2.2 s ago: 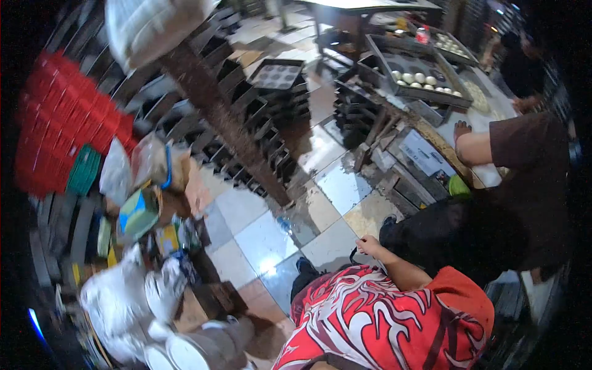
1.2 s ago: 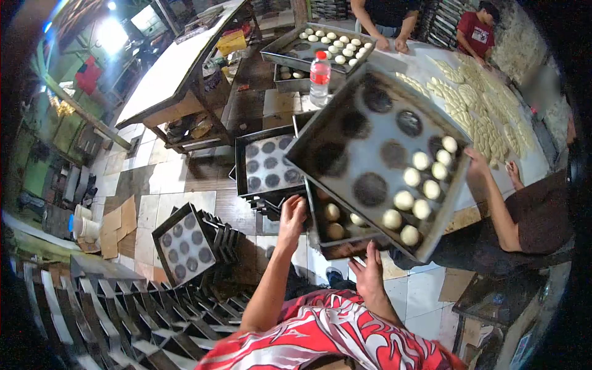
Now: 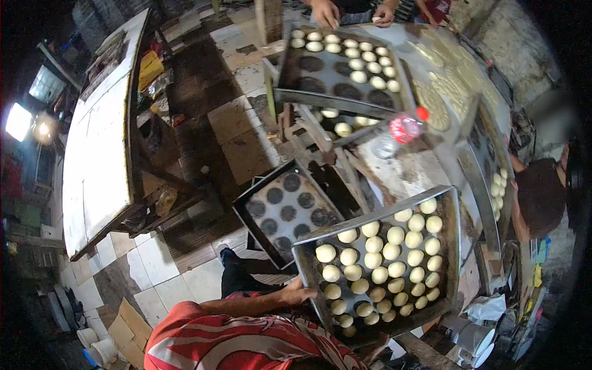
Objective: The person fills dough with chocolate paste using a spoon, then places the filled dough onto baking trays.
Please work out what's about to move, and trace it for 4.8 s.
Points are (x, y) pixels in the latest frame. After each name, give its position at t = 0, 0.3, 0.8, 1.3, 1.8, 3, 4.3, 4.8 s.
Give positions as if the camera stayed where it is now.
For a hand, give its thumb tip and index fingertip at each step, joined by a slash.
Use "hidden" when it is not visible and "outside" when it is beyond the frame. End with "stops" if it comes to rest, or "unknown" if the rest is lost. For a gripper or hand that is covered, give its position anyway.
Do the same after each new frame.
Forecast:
metal tray full of dough balls: (379, 264) (282, 212) (140, 186) (110, 177) stops
metal tray full of dough balls: (340, 125) (340, 125) (340, 125) (340, 125) (319, 101) (260, 105) (66, 195) (74, 190)
left hand: (316, 292)/(318, 270) (177, 274)/(181, 266) (87, 236)/(98, 235) (114, 211)/(125, 218) (259, 83)/(266, 96) (222, 68)/(226, 62) (60, 226)/(60, 216) (66, 230)/(73, 229)
right hand: (398, 325)/(394, 321) (309, 302)/(307, 295) (118, 158)/(123, 153) (328, 135)/(326, 144) (356, 132)/(367, 140) (258, 176)/(276, 167) (88, 214)/(96, 204) (94, 146)/(107, 145)

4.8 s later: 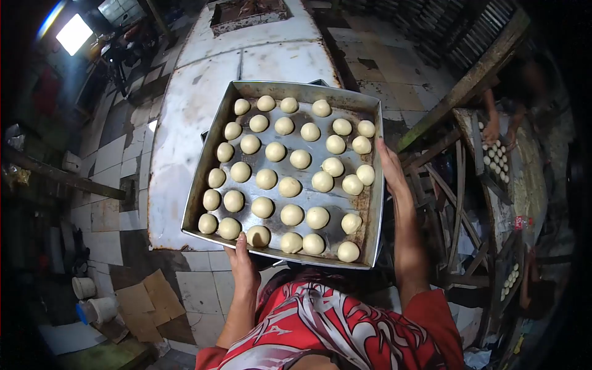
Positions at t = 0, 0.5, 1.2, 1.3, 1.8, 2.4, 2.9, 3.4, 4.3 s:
stack of empty baking trays: (399, 247) (399, 247) (399, 247) (399, 247) (399, 247) (401, 245) (396, 245) (389, 249) (413, 297)
empty baking tray with nine dark circles: (415, 243) (415, 243) (415, 243) (415, 243) (415, 243) (416, 244) (409, 244) (407, 253) (421, 304)
left hand: (238, 237)/(235, 228) (238, 238)/(241, 231) (258, 233)/(256, 231) (265, 238)/(262, 236) (309, 252)/(303, 251) (367, 208)/(364, 207) (370, 204)/(367, 204) (370, 220)/(365, 220) (406, 278)/(400, 276)
right hand: (380, 142)/(374, 143) (326, 115)/(329, 120) (298, 340)/(295, 341) (297, 338)/(292, 339) (347, 305)/(342, 304) (390, 286)/(388, 288) (387, 288)/(385, 289) (386, 297)/(382, 297) (384, 319)/(383, 316)

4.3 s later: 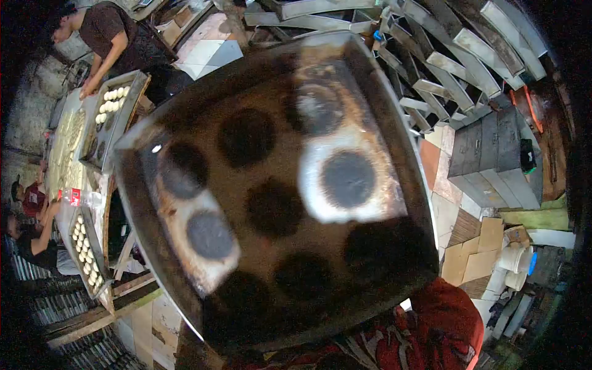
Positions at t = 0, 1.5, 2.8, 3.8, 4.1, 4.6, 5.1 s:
stack of empty baking trays: (276, 211) (340, 178) hidden (328, 231) stops
empty baking tray with nine dark circles: (275, 209) (376, 113) hidden (394, 311) (411, 292) (374, 222) hidden
left hand: (264, 238)/(269, 239) (236, 233)/(244, 230) outside (415, 362)/(414, 354) (416, 358)/(416, 350) (451, 365)/(451, 359) unknown
right hand: (339, 209)/(334, 209) (426, 197)/(418, 197) outside (393, 330)/(387, 333) (434, 255)/(399, 253) (419, 196)/(402, 186) unknown

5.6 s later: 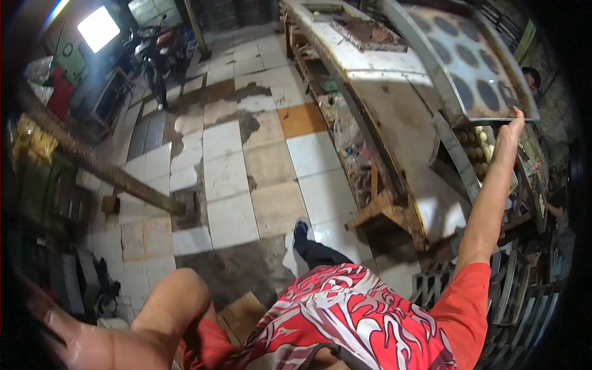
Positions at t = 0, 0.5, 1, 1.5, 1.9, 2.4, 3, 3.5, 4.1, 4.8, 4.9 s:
metal tray full of dough balls: (450, 157) (450, 157) (450, 157) (450, 157) (450, 157) (451, 123) (468, 147) (462, 141) stops
metal tray full of dough balls: (479, 150) (479, 150) (479, 150) (479, 150) (479, 150) (479, 150) (491, 170) stops
empty baking tray with nine dark circles: (465, 57) (399, 69) (406, 81) (401, 67) (405, 74) (409, 77) (409, 77) (415, 80) stops
metal spoon: hidden hidden (345, 37) (345, 37) (345, 37) (345, 37) (345, 37) (345, 37) (345, 37) (349, 23) (350, 21)
pale dough ball: hidden hidden hidden hidden hidden hidden (483, 170) (480, 145) (347, 65) (328, 36) (336, 27)
right hand: (515, 103)/(511, 102) (438, 76)/(435, 76) (435, 83)/(433, 88) (383, 71)/(388, 74) (389, 83)/(392, 83) (441, 139)/(451, 145) (459, 173)/(460, 178) (482, 128)/(482, 132) (350, 52)/(352, 52) (339, 24)/(339, 26) (351, 21)/(352, 23)

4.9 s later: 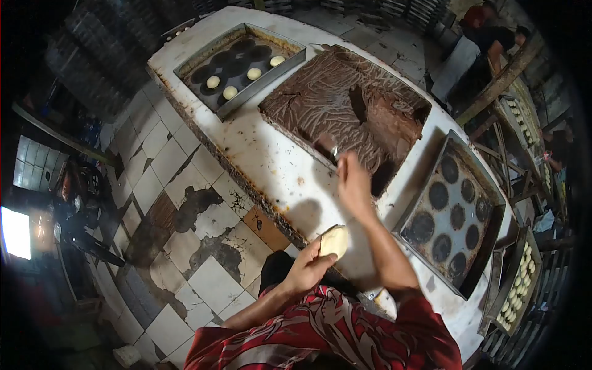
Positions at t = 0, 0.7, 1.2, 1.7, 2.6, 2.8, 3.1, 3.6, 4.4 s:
metal spoon: (333, 153) hidden hidden (350, 145) (366, 211) stops
pale dough ball: (333, 242) (259, 129) (267, 120) (290, 102) (317, 285) (302, 297) (334, 339) (452, 328) (410, 321)
left hand: (334, 254)/(337, 235) (255, 149)/(273, 154) (265, 147)/(280, 153) (276, 120)/(300, 127) (313, 281)/(330, 261) (302, 284)/(310, 271) (333, 337)/(342, 330) (445, 330)/(454, 320) (398, 310)/(402, 301)
right hand: (343, 160)/(343, 160) (335, 152)/(331, 149) (285, 132)/(284, 128) (358, 143)/(357, 152) (322, 264)/(318, 265) (306, 309)/(307, 304) (341, 339)/(346, 332) (439, 343)/(438, 337) (436, 331)/(440, 328)

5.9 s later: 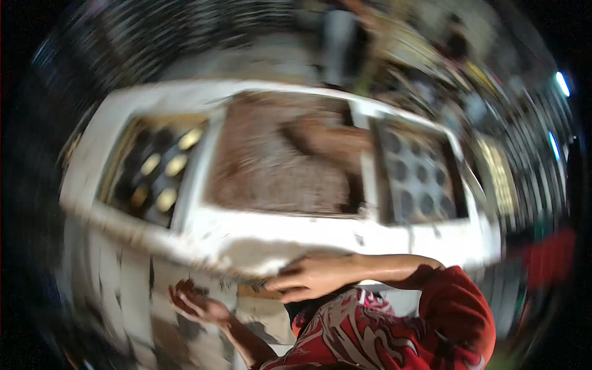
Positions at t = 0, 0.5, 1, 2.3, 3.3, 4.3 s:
metal spoon: (360, 228) (360, 228) (360, 228) (360, 228) (318, 202) (262, 212)
pale dough ball: hidden (502, 189) (503, 196) (486, 233) (347, 260) (243, 226)
left hand: (181, 298)/(173, 286) (432, 240)/(424, 232) (447, 262)/(445, 255) (456, 276)/(442, 259) (349, 268)/(338, 251) (223, 225)/(248, 216)
right hand: (286, 299)/(271, 285) (500, 187)/(501, 187) (504, 191)/(505, 191) (488, 235)/(489, 229) (326, 206)/(322, 203) (274, 209)/(273, 210)

